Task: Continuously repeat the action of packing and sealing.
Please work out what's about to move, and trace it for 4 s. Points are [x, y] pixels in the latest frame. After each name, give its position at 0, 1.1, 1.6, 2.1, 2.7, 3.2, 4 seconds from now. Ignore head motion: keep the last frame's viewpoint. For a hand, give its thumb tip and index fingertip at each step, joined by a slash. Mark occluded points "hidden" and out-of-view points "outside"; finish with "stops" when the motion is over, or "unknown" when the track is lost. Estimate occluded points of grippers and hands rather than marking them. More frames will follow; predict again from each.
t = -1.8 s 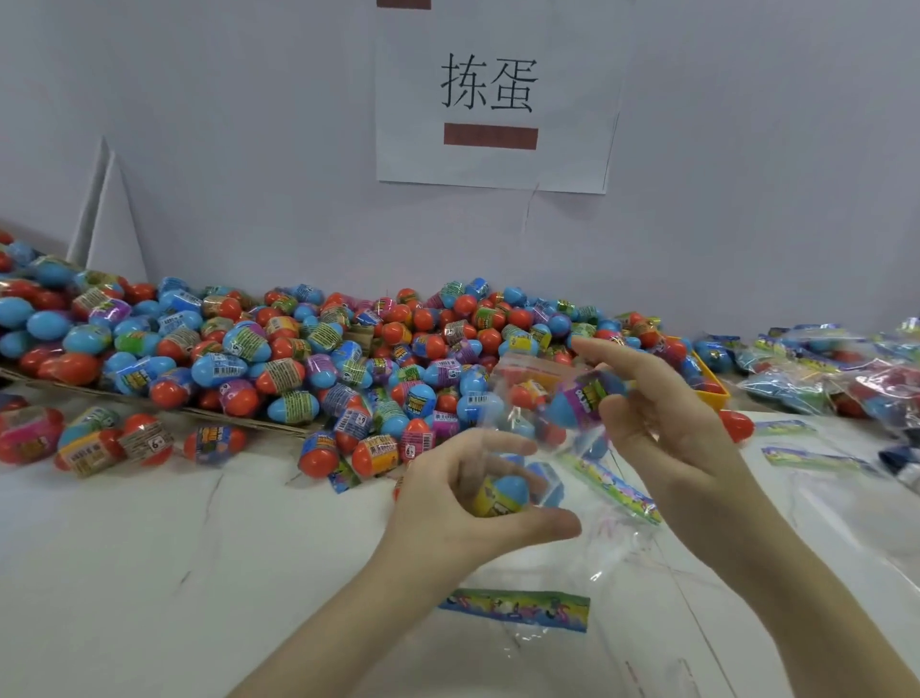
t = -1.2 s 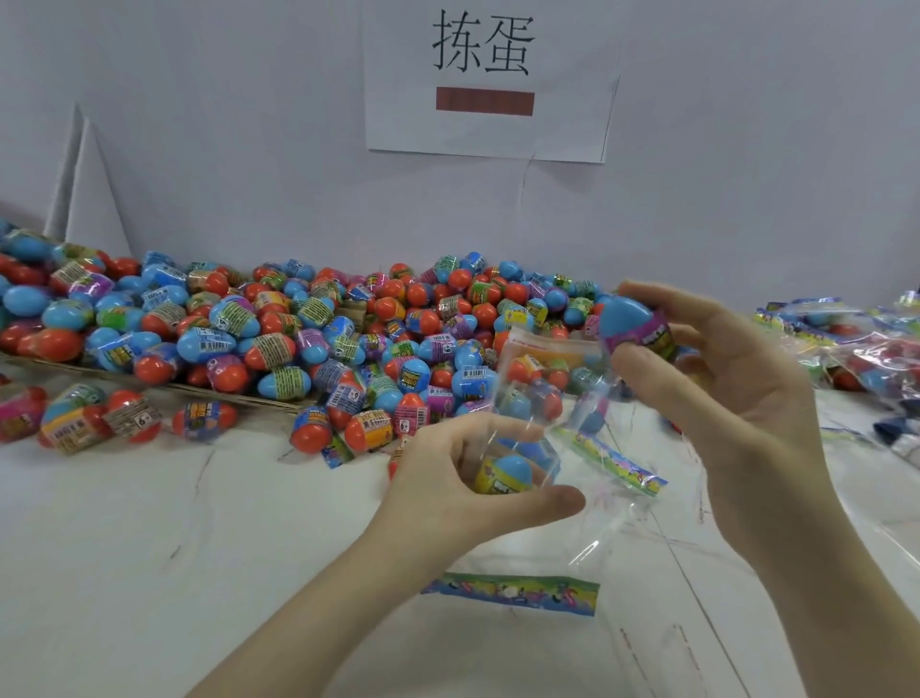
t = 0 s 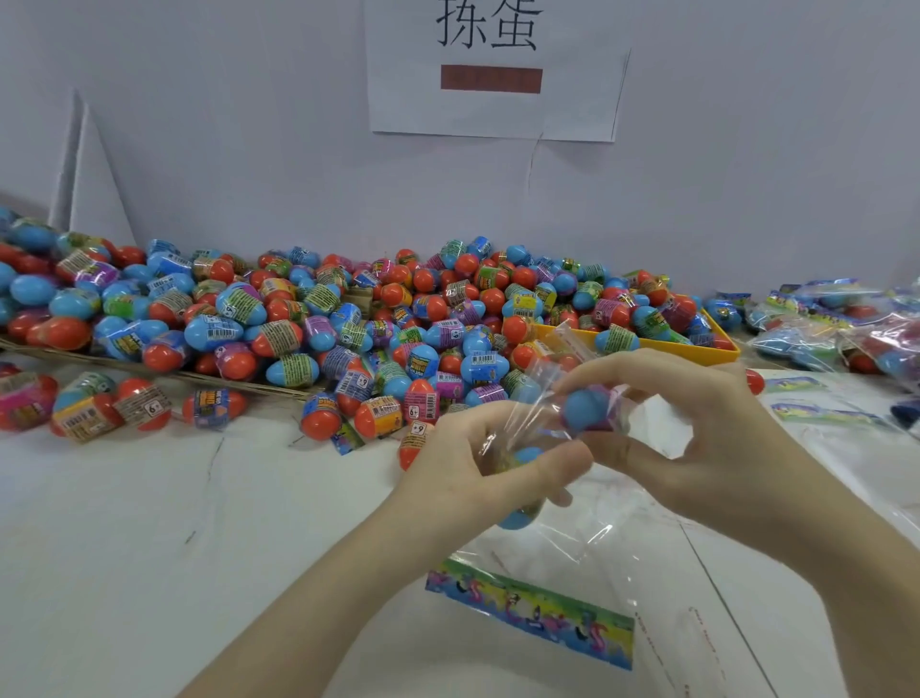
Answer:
clear plastic bag with colorful header: [546, 518] [549, 543] [544, 543] [506, 581] [486, 493] [489, 472] [536, 511]
blue egg with yellow label: [520, 492] [514, 537] [508, 540] [488, 595] [445, 494] [459, 491] [508, 539]
blue egg with purple label: [592, 409] [589, 477] [582, 527] [559, 613] [506, 489] [506, 490] [559, 528]
blue egg with blue label: [547, 446] [547, 446] [547, 446] [547, 446] [543, 475] [629, 324] [518, 388]
left hand: [587, 457]/[590, 435] [593, 460]/[620, 488] [590, 484]/[596, 448] [585, 558]/[571, 531] [514, 440]/[499, 417] [523, 417]/[500, 412] [575, 477]/[556, 416]
right hand: [553, 453]/[551, 405] [562, 392]/[554, 409] [501, 475]/[550, 472] [503, 439]/[513, 418] [522, 467]/[533, 432] [601, 352]/[612, 295] [529, 409]/[483, 363]

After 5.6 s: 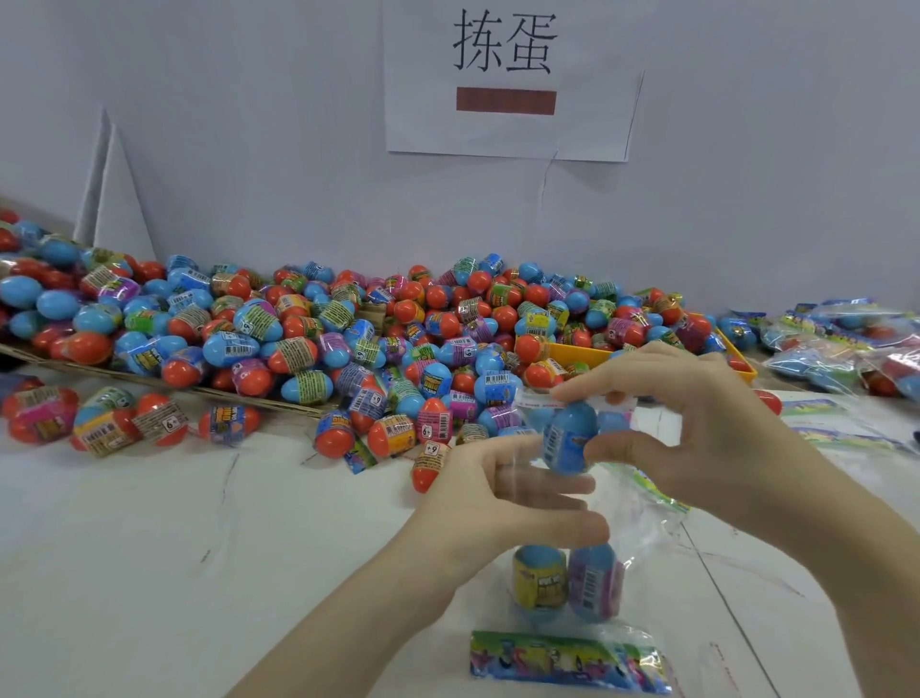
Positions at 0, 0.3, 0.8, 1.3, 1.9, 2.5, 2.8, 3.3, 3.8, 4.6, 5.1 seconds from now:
clear plastic bag with colorful header: [568, 554] [576, 565] [575, 594] [568, 610] [522, 480] [529, 490] [533, 492] [539, 504] [540, 517] [542, 543] [513, 502]
blue egg with yellow label: [539, 580] [545, 589] [547, 638] [528, 641] [500, 520] [503, 533] [506, 535] [512, 546] [512, 552] [509, 566] [488, 535]
blue egg with purple label: [594, 580] [600, 589] [609, 648] [592, 670] [540, 505] [548, 524] [551, 527] [559, 545] [561, 553] [562, 577] [535, 530]
blue egg with blue label: [569, 438] [556, 471] [547, 528] [559, 540] [497, 442] [503, 450] [507, 451] [521, 464] [528, 471] [523, 484] [486, 473]
blue egg with blue label: [514, 443] [514, 443] [514, 443] [523, 444] [609, 332] [620, 329] [685, 302] [588, 405] [589, 419] [588, 506] [543, 467]
left hand: [598, 537]/[594, 461] [601, 528]/[606, 481] [616, 557]/[617, 509] [608, 606]/[620, 546] [562, 453]/[545, 417] [570, 461]/[546, 406] [567, 464]/[552, 415] [588, 484]/[571, 425] [594, 501]/[577, 423] [577, 495]/[578, 434] [535, 456]/[542, 415]
right hand: [561, 451]/[526, 401] [557, 480]/[534, 428] [568, 381]/[535, 378] [514, 465]/[495, 418] [643, 314]/[603, 299] [632, 307]/[595, 284] [734, 319]/[685, 272] [558, 432]/[524, 367] [568, 439]/[524, 365] [554, 479]/[517, 426] [513, 438]/[498, 413]

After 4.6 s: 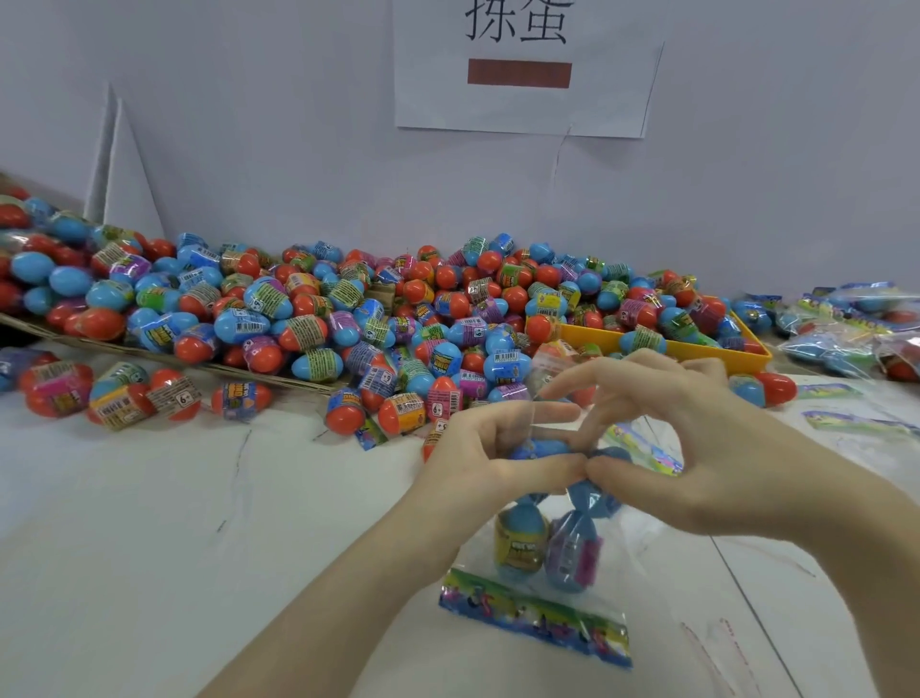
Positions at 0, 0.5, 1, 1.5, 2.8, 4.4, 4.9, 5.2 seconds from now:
clear plastic bag with colorful header: [553, 518] [524, 478] [522, 476] [520, 467] [516, 476] [525, 522] [527, 517] [531, 531]
blue egg with yellow label: [520, 540] [499, 510] [497, 509] [495, 504] [495, 511] [504, 534] [508, 537] [511, 560]
blue egg with purple label: [574, 551] [546, 506] [542, 508] [542, 504] [539, 510] [550, 528] [553, 538] [563, 568]
blue egg with blue label: [535, 461] [498, 449] [495, 447] [493, 441] [486, 443] [484, 470] [489, 473] [499, 493]
blue egg with blue label: [601, 482] [554, 445] [548, 442] [549, 441] [537, 440] [532, 463] [542, 465] [557, 493]
left hand: [589, 471]/[591, 412] [547, 433]/[555, 393] [522, 392]/[529, 397] [516, 397]/[527, 401] [466, 415]/[478, 392] [474, 470]/[484, 442] [449, 450]/[487, 432] [507, 420]/[509, 421]
right hand: [567, 455]/[530, 401] [525, 415]/[509, 391] [510, 444]/[505, 412] [530, 424]/[512, 397] [567, 429]/[551, 419] [533, 424]/[562, 424] [521, 494]/[503, 384] [539, 393]/[521, 408]

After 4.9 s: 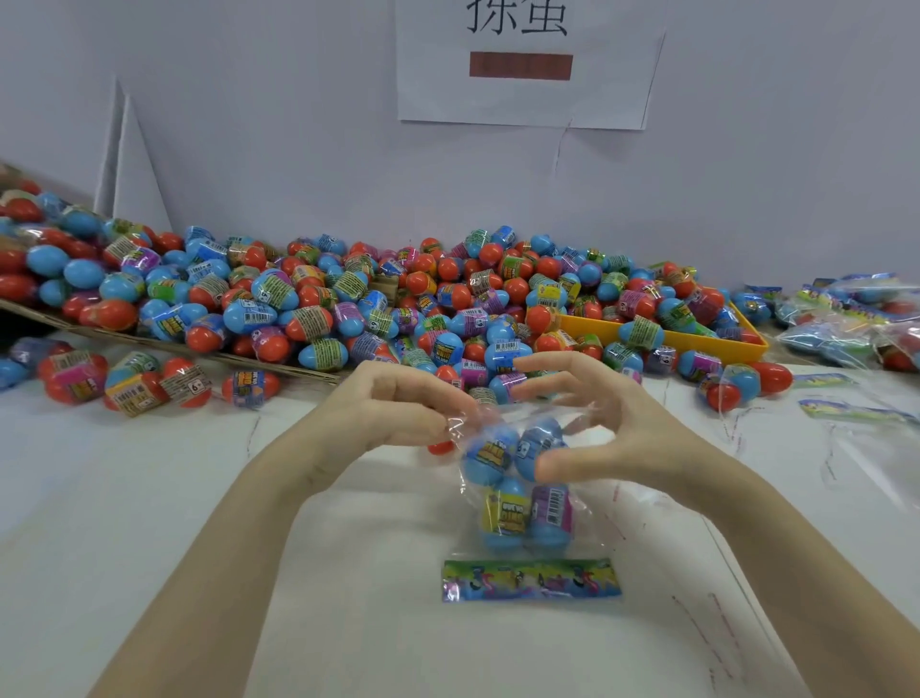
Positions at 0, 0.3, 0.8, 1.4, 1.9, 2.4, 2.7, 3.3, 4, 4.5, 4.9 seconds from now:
clear plastic bag with colorful header: [525, 496] [528, 509] [548, 521] [559, 534] [561, 534] [572, 544] [572, 547] [568, 509] [558, 504] [551, 501] [539, 484]
blue egg with yellow label: [506, 515] [509, 536] [524, 549] [538, 563] [540, 563] [552, 572] [554, 576] [556, 538] [543, 532] [537, 528] [519, 516]
blue egg with purple label: [549, 515] [557, 543] [574, 557] [591, 568] [591, 568] [604, 574] [606, 575] [599, 526] [585, 519] [579, 518] [564, 511]
blue egg with blue label: [489, 455] [498, 474] [521, 482] [533, 492] [530, 491] [539, 500] [539, 501] [532, 474] [520, 469] [517, 466] [507, 454]
blue egg with blue label: [539, 448] [553, 473] [577, 487] [584, 499] [581, 501] [589, 506] [588, 501] [577, 462] [566, 458] [563, 455] [556, 448]
left hand: [450, 433]/[487, 416] [506, 404]/[508, 406] [510, 373]/[547, 382] [516, 403]/[549, 399] [520, 393]/[551, 406] [528, 403]/[567, 429] [531, 401]/[559, 412] [500, 389]/[528, 396] [491, 382]/[518, 388] [488, 377]/[518, 384] [480, 366]/[507, 368]
right hand: [518, 473]/[502, 370] [536, 378]/[519, 393] [516, 369]/[509, 358] [519, 375]/[533, 389] [526, 383]/[528, 395] [532, 378]/[546, 407] [546, 376]/[554, 400] [833, 402]/[867, 350] [756, 401]/[805, 278] [758, 357]/[733, 299] [668, 369]/[680, 361]

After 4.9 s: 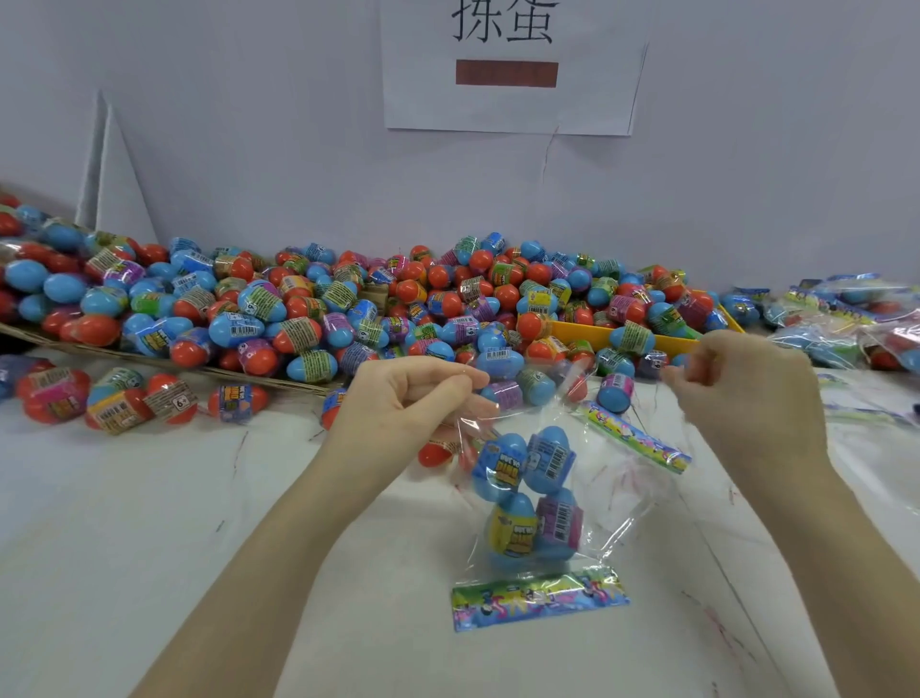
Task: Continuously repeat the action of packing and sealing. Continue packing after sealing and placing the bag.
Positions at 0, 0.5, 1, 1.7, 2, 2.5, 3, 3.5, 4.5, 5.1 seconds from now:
clear plastic bag with colorful header: [532, 496] [517, 476] [509, 497] [508, 505] [500, 522] [503, 534] [500, 544] [504, 493] [740, 270] outside
blue egg with yellow label: [512, 530] [496, 506] [487, 512] [489, 533] [480, 535] [481, 546] [477, 548] [484, 500] hidden hidden
blue egg with purple label: [558, 524] [540, 504] [535, 520] [536, 531] [529, 535] [534, 547] [531, 554] [538, 511] hidden hidden
blue egg with blue label: [499, 466] [490, 447] [479, 456] [473, 467] [466, 470] [469, 479] [467, 482] [485, 430] hidden hidden
blue egg with blue label: [548, 459] [539, 441] [529, 454] [525, 464] [516, 469] [518, 478] [518, 484] [541, 427] hidden hidden
clear plastic bag with colorful header: [868, 471] [868, 471] [868, 471] [868, 471] [868, 471] [868, 471] [868, 471] [868, 471] hidden [887, 480]
left hand: [471, 377]/[497, 379] [460, 364]/[489, 363] [487, 422]/[488, 388] [452, 451]/[468, 429] [436, 451]/[454, 434] [423, 467]/[451, 464] [457, 489]/[466, 458] [518, 442]/[507, 430] [433, 334]/[472, 371] [466, 389]/[442, 435]
right hand: [659, 375]/[671, 367] [565, 406]/[533, 395] [553, 434]/[530, 415] [568, 444]/[541, 420] [555, 440]/[552, 450] [554, 453]/[541, 463] [531, 409]/[537, 415] [501, 480]/[485, 407] [771, 253]/[697, 264] [866, 471]/[916, 479]

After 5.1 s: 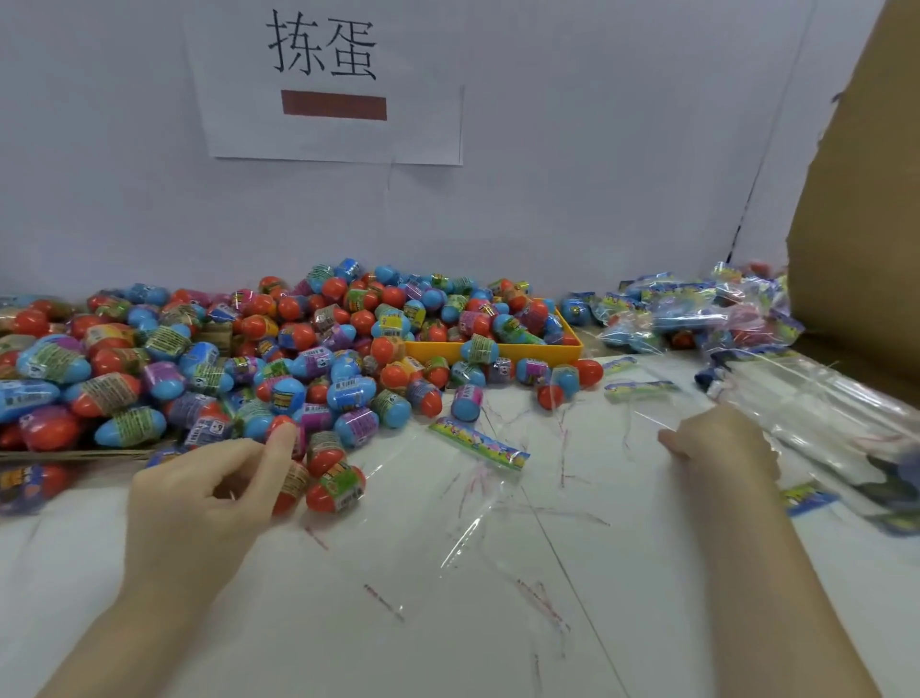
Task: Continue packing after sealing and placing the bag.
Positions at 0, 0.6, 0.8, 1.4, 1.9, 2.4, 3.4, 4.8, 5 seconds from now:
clear plastic bag with colorful header: [413, 511] [413, 511] [413, 511] [410, 512] [379, 469] [388, 517] [415, 506] [359, 653] [337, 628]
clear plastic bag with colorful header: [683, 439] [729, 345] [697, 387] [631, 431] stops
red egg with green label: [336, 489] [336, 489] [336, 489] [336, 489] [336, 489] [336, 489] [336, 489] [314, 515] [368, 461]
left hand: [295, 429]/[283, 480] [289, 433]/[286, 479] [309, 431]/[299, 481] [425, 515]/[418, 548] [317, 418]/[328, 399] [333, 421]/[340, 439] [322, 390]/[368, 422] outside [401, 586]/[372, 594]
right hand: [666, 435]/[699, 435] [731, 355]/[709, 345] [680, 374]/[666, 363] [429, 385]/[423, 347] [373, 436]/[372, 413] [370, 394]/[356, 403] [359, 433]/[368, 432] [333, 522]/[274, 513] [353, 479]/[340, 452]

